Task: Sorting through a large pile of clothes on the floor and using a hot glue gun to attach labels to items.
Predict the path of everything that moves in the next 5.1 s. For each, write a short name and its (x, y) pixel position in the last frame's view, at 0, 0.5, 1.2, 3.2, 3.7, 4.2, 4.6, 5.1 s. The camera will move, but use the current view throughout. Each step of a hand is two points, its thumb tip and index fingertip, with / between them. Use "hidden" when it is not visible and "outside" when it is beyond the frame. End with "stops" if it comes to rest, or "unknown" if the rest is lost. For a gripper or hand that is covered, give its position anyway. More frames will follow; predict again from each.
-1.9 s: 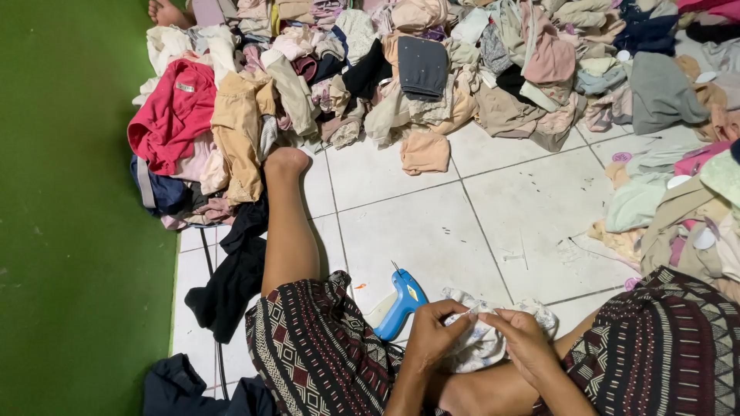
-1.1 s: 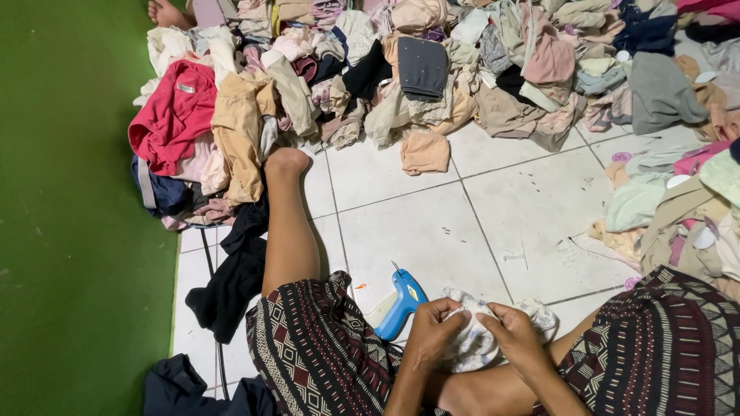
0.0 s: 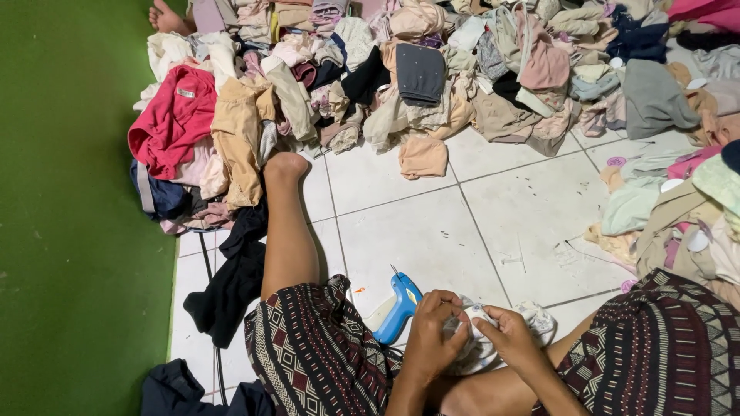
white floral garment: (481, 340) (482, 340) (467, 343) (498, 335) (497, 333) (496, 335) (481, 342) (486, 345)
round purple and white label: hidden hidden hidden hidden hidden (739, 377) (507, 313) (488, 322)
left hand: (467, 325)/(464, 325) (467, 323)/(466, 320) (429, 298)/(430, 300) (452, 327)/(452, 325) (452, 327)/(451, 326) (459, 312)/(459, 317) (459, 310)/(461, 316) (478, 330)/(478, 330)
right hand: (478, 325)/(481, 308) (479, 321)/(485, 309) (459, 329)/(458, 315) unknown

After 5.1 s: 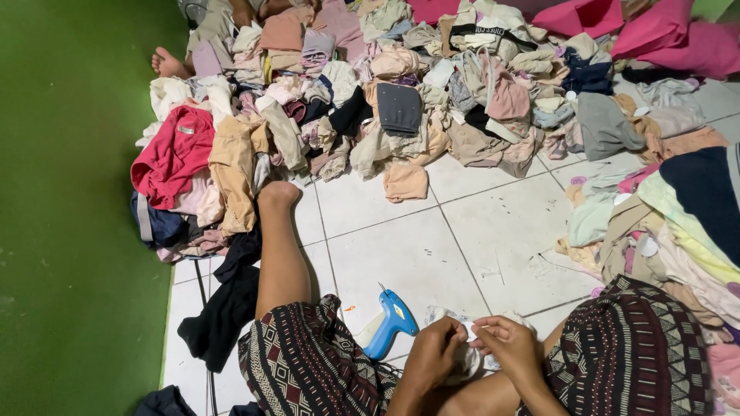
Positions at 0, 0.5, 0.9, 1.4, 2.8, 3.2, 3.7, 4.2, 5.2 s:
white floral garment: (469, 354) (470, 354) (468, 355) (469, 356) (469, 346) (468, 346) (471, 336) stops
left hand: (461, 339)/(461, 339) (461, 337)/(461, 338) (462, 337)/(462, 338) (461, 337)/(462, 337) (460, 332)/(461, 335) (459, 335)/(460, 341) (458, 346)/(456, 346) (453, 343)/(452, 350) (457, 340)/(450, 350)
right hand: (476, 333)/(475, 327) (477, 335)/(473, 326) (477, 336)/(473, 326) (478, 336)/(473, 327) (471, 343)/(471, 335) (468, 349)/(470, 343) (469, 357)/(468, 348) (466, 357)/(465, 351) (462, 348)/(463, 351)

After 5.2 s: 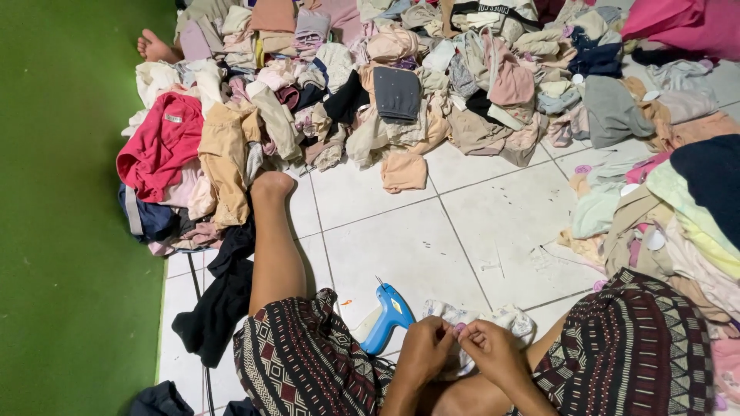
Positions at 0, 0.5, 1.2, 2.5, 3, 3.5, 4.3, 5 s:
white floral garment: (467, 332) (460, 340) (472, 336) hidden (714, 164) stops
round purple and white label: (459, 329) (450, 322) (430, 318) hidden hidden hidden hidden hidden
left hand: (456, 332)/(449, 342) (440, 323)/(440, 326) (425, 315)/(428, 319) (392, 299)/(397, 300) (392, 300)/(397, 302) (394, 301)/(399, 302) (400, 340)/(392, 308) (239, 298)/(239, 294)
right hand: (461, 339)/(462, 342) (461, 338)/(462, 335) (453, 356)/(450, 331) unknown

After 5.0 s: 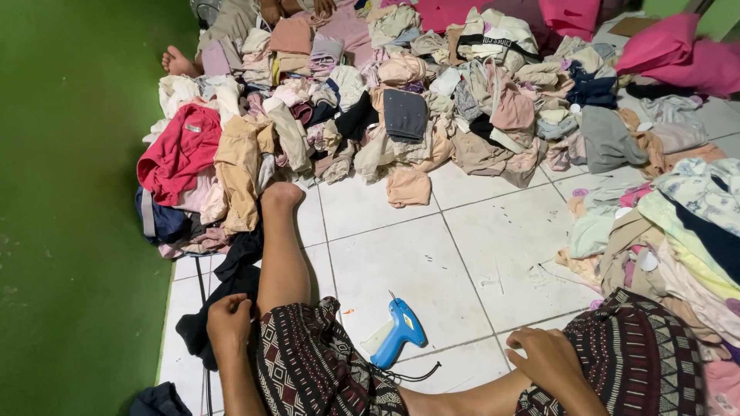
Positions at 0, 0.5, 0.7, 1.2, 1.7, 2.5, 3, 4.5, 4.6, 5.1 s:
larger black garment: (210, 314) (234, 298) (219, 288) (451, 302) (478, 337) (454, 338) (203, 296) (202, 313) stops
smaller black garment: (242, 252) (242, 252) (242, 252) (242, 252) (242, 252) (242, 252) (242, 252) (261, 252) (259, 251) (227, 215)
tan lace garment: (242, 171) (242, 171) (242, 171) (242, 171) (242, 171) (242, 171) (242, 171) (248, 188) (246, 188) (235, 173)
left hand: (245, 303)/(244, 299) (216, 294)/(214, 297) (184, 266)/(186, 260) (444, 367)/(457, 361) (416, 366)/(393, 325) (432, 357)/(419, 319) (186, 299)/(174, 282) (255, 267)/(257, 255) (253, 258)/(255, 260) (176, 200)/(174, 198)
right hand: (511, 353)/(512, 346) (512, 354)/(512, 346) (512, 352)/(513, 344) (528, 309)/(476, 315) (523, 323)/(503, 320) (484, 335)/(453, 337) (505, 350)/(495, 335) (487, 365)/(483, 355) stops

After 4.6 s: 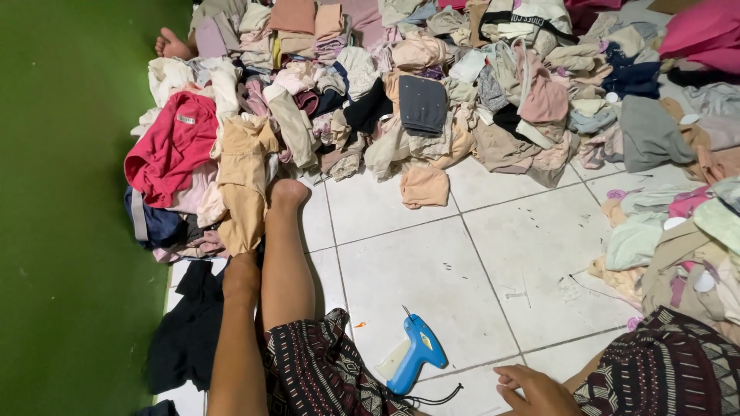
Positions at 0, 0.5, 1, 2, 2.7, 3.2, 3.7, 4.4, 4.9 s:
blue tagging gun: (419, 351) (419, 351) (419, 351) hidden hidden hidden hidden (322, 303) (374, 340)
smaller black garment: (258, 254) (216, 227) (304, 342) (465, 397) (465, 397) (465, 397) (431, 386) (398, 406) (425, 395)
tan lace garment: (244, 185) (226, 176) (245, 392) (443, 295) (433, 300) (462, 326) (475, 324) (476, 325) (470, 329)
left hand: (252, 260)/(255, 261) (159, 206)/(157, 204) (234, 241)/(232, 225) (403, 337)/(401, 317) (406, 370)/(382, 319) (395, 360)/(381, 321) (391, 373)/(372, 341) (356, 361)/(301, 332) (356, 372)/(350, 342)
right hand: (503, 390)/(498, 376) (499, 392)/(496, 378) (499, 379)/(494, 367) (504, 362)/(503, 347) (433, 341)/(421, 336) (491, 350)/(489, 338) (509, 322)/(502, 312) (497, 333)/(488, 321) (480, 348)/(486, 331)

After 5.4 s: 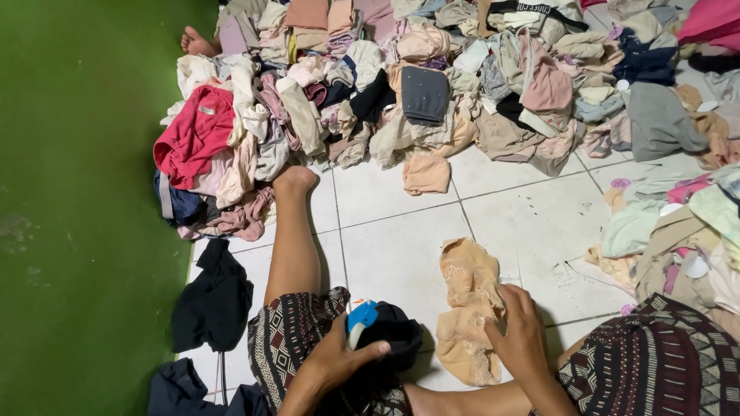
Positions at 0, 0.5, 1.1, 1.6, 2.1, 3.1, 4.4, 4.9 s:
blue tagging gun: (361, 321) (351, 334) (414, 336) (401, 343) (434, 358) (428, 356) (431, 348) (442, 345)
smaller black garment: (393, 335) (357, 335) stops
tan lace garment: (468, 310) (464, 310) (475, 321) (478, 322) (481, 323) (480, 320) stops
left hand: (386, 349)/(357, 319) (342, 319)/(355, 318) (403, 338)/(420, 318) (404, 337)/(412, 318) (455, 377)/(461, 360) (443, 353)/(446, 356) (448, 340)/(455, 343) (459, 349)/(440, 351)
right hand: (488, 325)/(498, 285) (455, 323)/(461, 320) (482, 315)/(483, 311) (479, 331)/(474, 311) (484, 327)/(480, 313) (486, 319)/(482, 316) (474, 321)/(474, 312) (478, 325)/(478, 324)

